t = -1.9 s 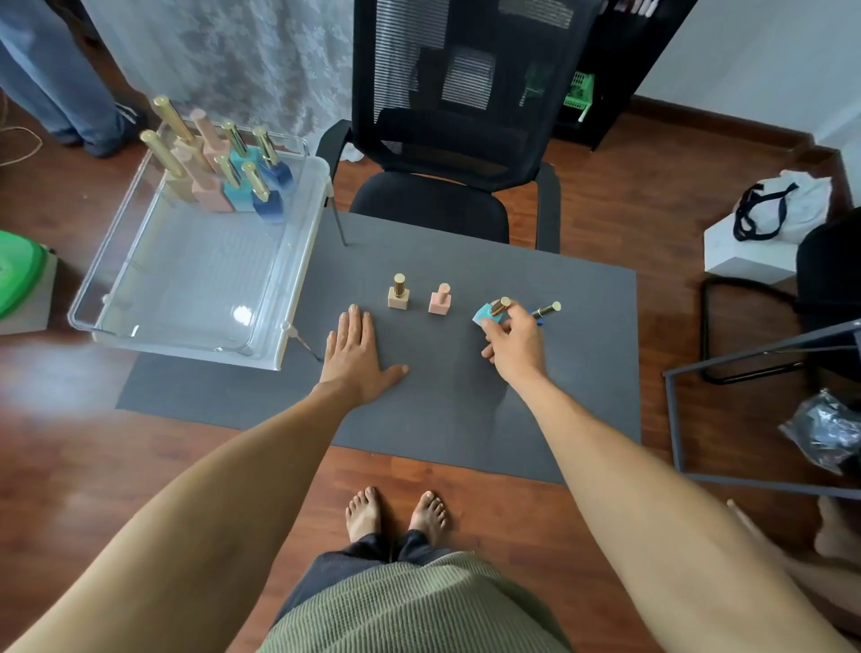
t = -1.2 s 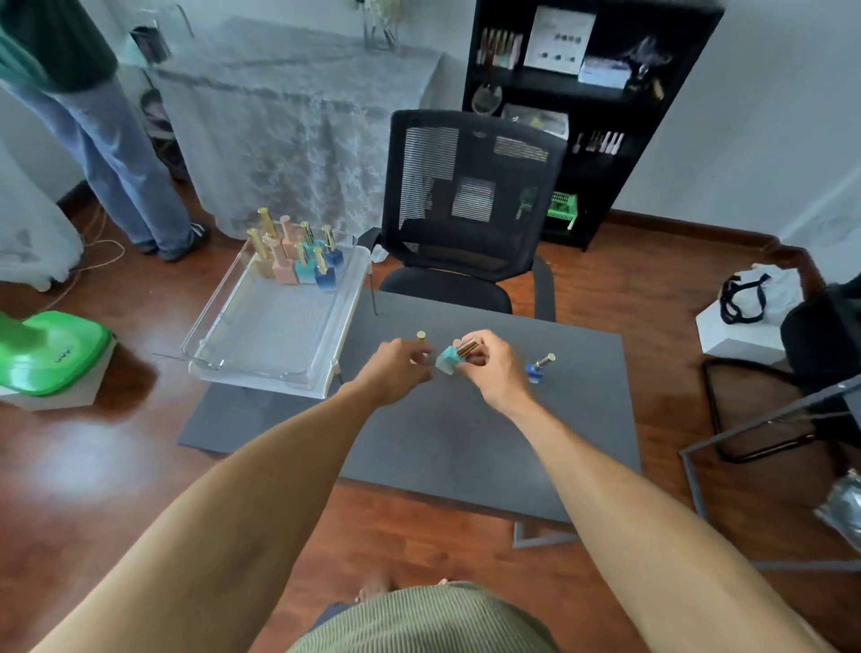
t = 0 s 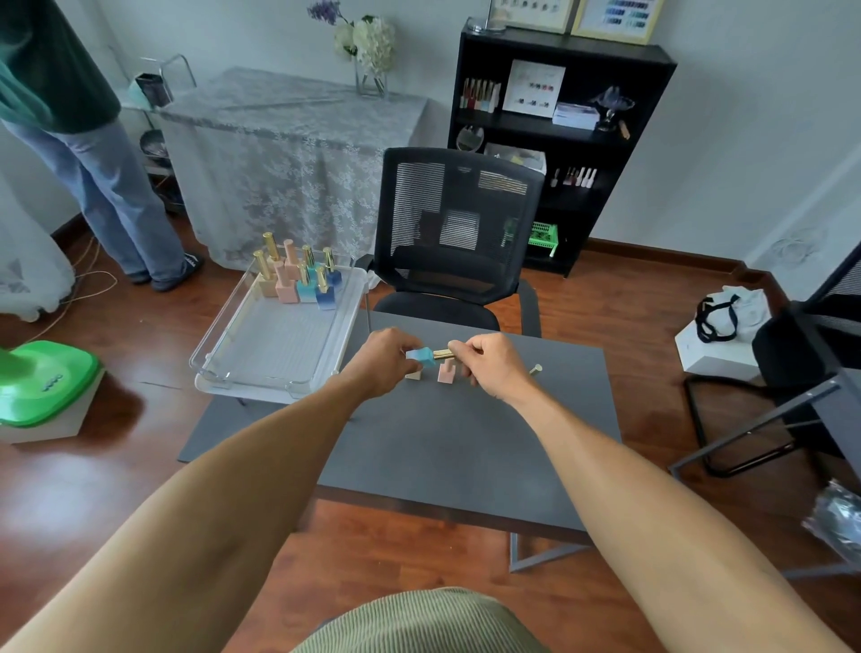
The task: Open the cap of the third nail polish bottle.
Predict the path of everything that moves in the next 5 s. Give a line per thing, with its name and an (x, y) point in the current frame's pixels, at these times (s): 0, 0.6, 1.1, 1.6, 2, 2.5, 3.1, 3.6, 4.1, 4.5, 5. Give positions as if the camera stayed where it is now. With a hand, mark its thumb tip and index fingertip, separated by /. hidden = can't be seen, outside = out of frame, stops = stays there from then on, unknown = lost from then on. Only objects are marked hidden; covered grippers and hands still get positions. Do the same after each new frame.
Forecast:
turquoise nail polish bottle: (425, 355) (421, 347) (421, 351) (418, 351) (417, 352) (422, 351) (424, 354) (425, 363) (473, 384) stops
left hand: (422, 362)/(423, 349) (419, 355)/(420, 346) (419, 358)/(419, 348) (416, 358)/(416, 345) (416, 360)/(417, 349) (419, 357)/(420, 347) (420, 356)/(422, 347) (422, 369)/(422, 356) (419, 399)/(381, 367) (430, 412)/(384, 375) (431, 413)/(383, 380)
right hand: (456, 342)/(460, 371) (457, 346)/(453, 327) (454, 338)/(455, 361) (451, 359)/(446, 339) (449, 345)/(449, 361) (448, 355)/(444, 346) (449, 354)/(447, 363) (450, 356)/(450, 354) (482, 372)/(481, 372) stops

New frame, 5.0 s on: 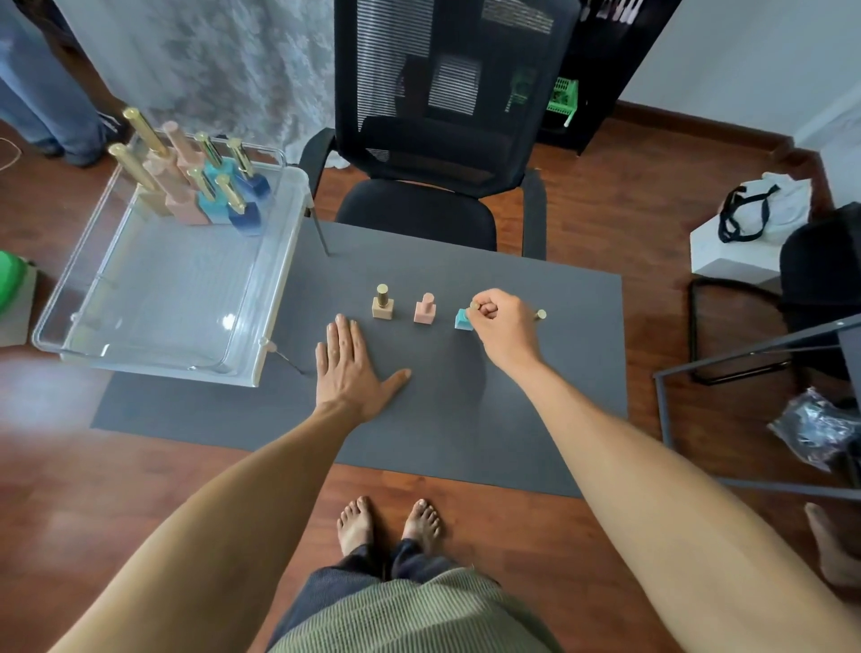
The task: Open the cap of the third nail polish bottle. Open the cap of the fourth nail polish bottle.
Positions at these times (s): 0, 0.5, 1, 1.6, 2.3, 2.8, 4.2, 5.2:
dark blue nail polish bottle: (540, 316) (540, 316) (540, 316) (519, 327) (498, 328) (440, 319) (371, 332) (370, 326)
left hand: (405, 366)/(347, 322) (405, 366)/(348, 323) (406, 367)/(349, 323) (406, 368)/(350, 323) (384, 367)/(358, 346) (389, 332)/(392, 323) (378, 332)/(387, 322) (379, 325)/(388, 316)
right hand: (476, 311)/(473, 313) (467, 313)/(474, 296) (495, 353)/(510, 361) (518, 335)/(519, 328) (486, 333)/(495, 327) (450, 320)/(447, 305) (427, 313)/(413, 298) (432, 317)/(417, 296)

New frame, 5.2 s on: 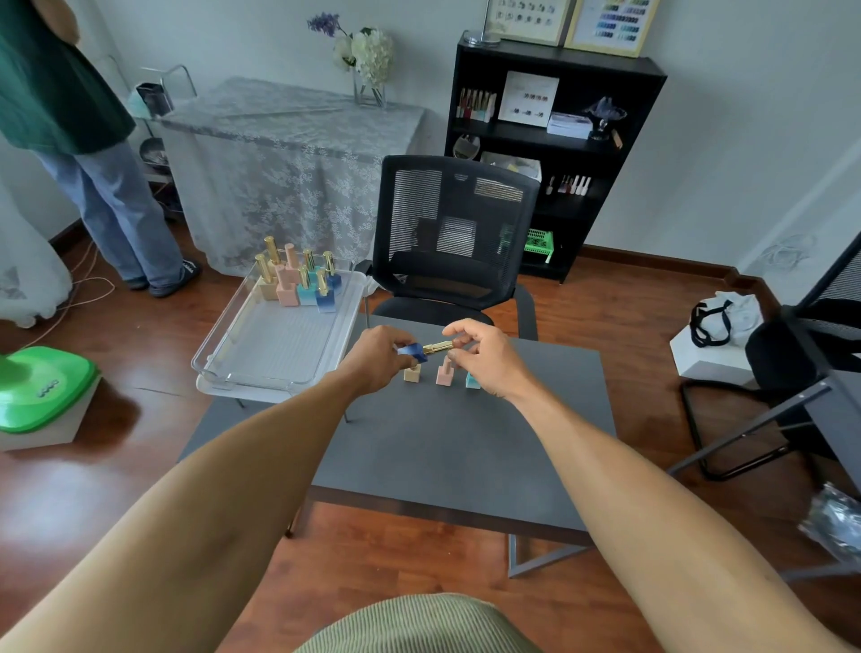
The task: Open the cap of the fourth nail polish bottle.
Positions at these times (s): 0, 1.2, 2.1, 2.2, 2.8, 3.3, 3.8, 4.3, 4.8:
dark blue nail polish bottle: (416, 351) (422, 352) (424, 348) (425, 347) (429, 346) (471, 366) (499, 383) (509, 376) (509, 375)
left hand: (419, 360)/(424, 355) (422, 356)/(425, 350) (425, 351)/(429, 351) (426, 348)/(430, 347) (426, 351)/(429, 348) (428, 380)/(401, 356) (429, 413)/(385, 373) (437, 423)/(389, 390) (437, 423)/(389, 390)
right hand: (455, 353)/(445, 338) (451, 346)/(450, 358) (453, 349)/(452, 364) (454, 348)/(452, 362) (452, 341)/(452, 340) (480, 356)/(481, 356) (509, 379)/(509, 382) (517, 372)/(515, 376) (519, 371)/(515, 374)

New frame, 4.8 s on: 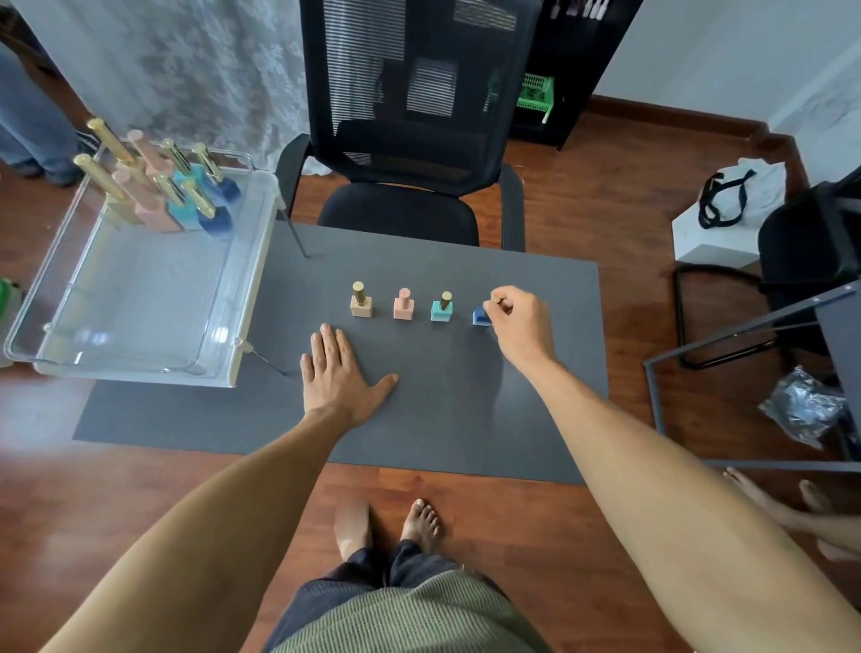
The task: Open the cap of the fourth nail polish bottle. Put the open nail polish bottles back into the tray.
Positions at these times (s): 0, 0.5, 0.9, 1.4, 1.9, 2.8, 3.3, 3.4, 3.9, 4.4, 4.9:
beige nail polish bottle: (361, 304) (361, 304) (361, 304) (361, 304) (366, 306) (299, 236) (151, 243) (134, 245) (117, 229) (129, 210) (140, 205)
pink nail polish bottle: (404, 307) (404, 307) (404, 307) (404, 307) (401, 307) (338, 242) (203, 234) (184, 234) (142, 228) (154, 210) (169, 205)
left hand: (393, 372)/(333, 330) (394, 372)/(334, 330) (377, 360)/(344, 343) (354, 296)/(346, 280) (345, 293)/(352, 298) (263, 207)/(268, 215) (80, 210)/(84, 222) (59, 209)/(62, 222) (42, 195)/(43, 196) (60, 175)/(60, 172) (74, 160)/(73, 164)
right hand: (495, 306)/(491, 308) (489, 307)/(495, 293) (471, 298)/(481, 284) (407, 296)/(420, 276) (417, 303)/(407, 315) (353, 227)/(352, 230) (195, 214)/(206, 231) (171, 213)/(185, 232) (85, 198)/(102, 217) (103, 185)/(108, 192) (127, 180)/(132, 165)

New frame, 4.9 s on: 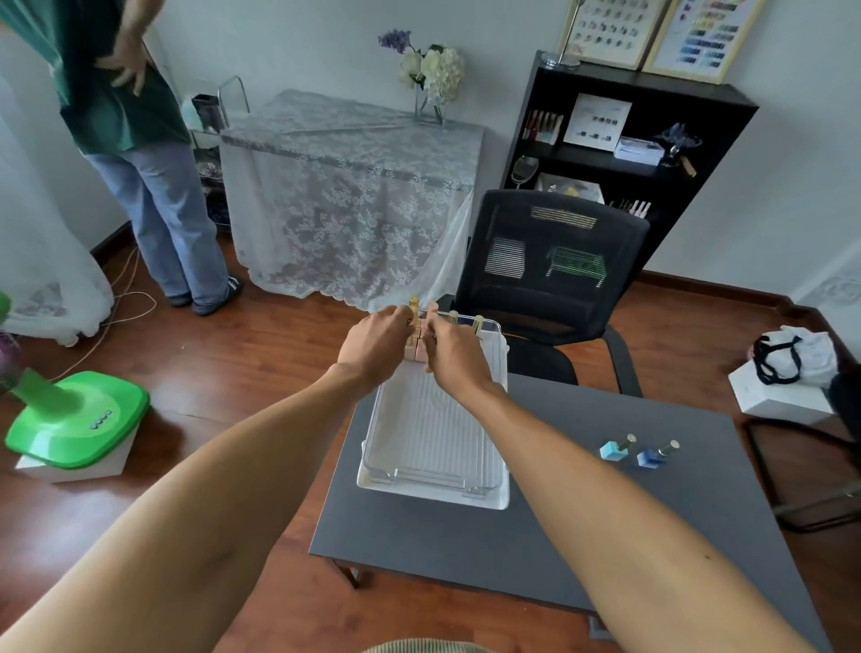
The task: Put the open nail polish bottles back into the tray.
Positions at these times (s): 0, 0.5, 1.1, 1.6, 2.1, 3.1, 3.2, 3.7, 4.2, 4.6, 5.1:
turquoise nail polish bottle: (615, 450) (615, 450) (615, 450) (615, 450) (615, 450) (610, 423) (606, 408) (543, 351) (465, 365) (456, 372) (457, 365)
dark blue nail polish bottle: (652, 458) (652, 458) (652, 458) (652, 458) (652, 458) (653, 428) (648, 413) (574, 354) (495, 369) (483, 378) (476, 367)
left hand: (408, 324)/(401, 325) (414, 318)/(398, 315) (495, 331)/(484, 293) (615, 392)/(601, 353) (641, 445)/(627, 418) (613, 417)/(613, 406) (610, 398)/(609, 389) (534, 348)/(544, 327) (455, 344)/(456, 332) (443, 368)/(451, 351) (445, 353)/(451, 342)
right hand: (435, 338)/(431, 326) (433, 322)/(433, 333) (556, 352)/(567, 324) (677, 419)/(687, 400) (693, 456)/(700, 437) (689, 423)/(680, 423) (684, 407)/(674, 405) (612, 342)/(603, 336) (522, 348)/(516, 351) (498, 362)/(497, 367) (488, 350)/(485, 349)

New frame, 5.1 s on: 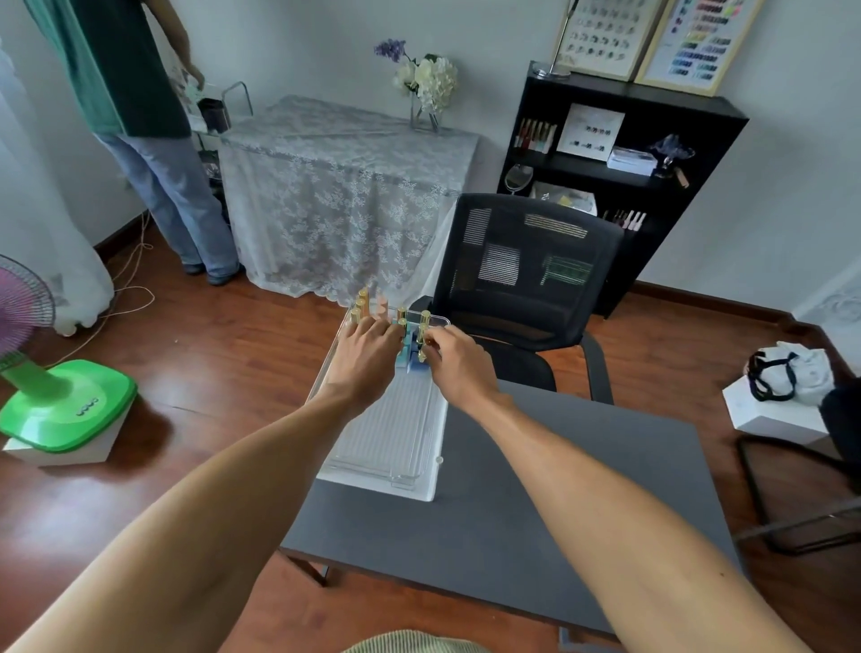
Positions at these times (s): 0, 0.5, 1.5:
dark blue nail polish bottle: (418, 361) (415, 354) (416, 344)
left hand: (387, 345)/(395, 335) (383, 339)/(394, 330) (330, 372)/(333, 340)
right hand: (428, 344)/(427, 343) (424, 332)/(424, 329) (403, 351)/(445, 321)

